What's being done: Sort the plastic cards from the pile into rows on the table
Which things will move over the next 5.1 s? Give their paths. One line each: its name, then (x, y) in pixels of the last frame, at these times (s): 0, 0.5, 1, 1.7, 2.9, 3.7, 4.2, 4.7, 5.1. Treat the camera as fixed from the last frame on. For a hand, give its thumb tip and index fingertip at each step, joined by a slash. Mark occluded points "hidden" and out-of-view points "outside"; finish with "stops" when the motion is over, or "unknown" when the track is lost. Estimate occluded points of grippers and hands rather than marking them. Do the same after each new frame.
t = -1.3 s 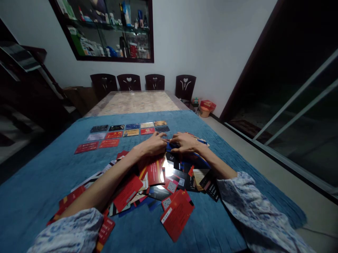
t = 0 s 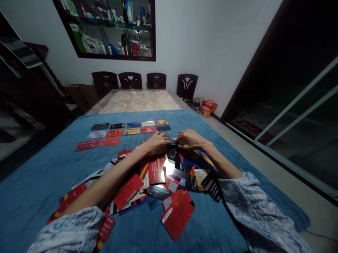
blue plastic card: (173, 142) (173, 142) (172, 140) (172, 136) (161, 134) (142, 127) (135, 124) stops
left hand: (168, 147)/(170, 147) (165, 139)/(170, 139) (163, 138)/(169, 138) (161, 140)/(168, 133) (154, 139)/(157, 129) (136, 132)/(139, 128) (128, 128)/(132, 124) (127, 129)/(131, 126) (126, 129)/(131, 128)
right hand: (179, 145)/(175, 146) (179, 138)/(175, 140) (181, 138)/(177, 138) (180, 140)/(172, 132) (166, 139)/(163, 129) (149, 132)/(148, 127) (142, 128)/(141, 124) (141, 127)/(137, 124) (140, 128)/(138, 125)

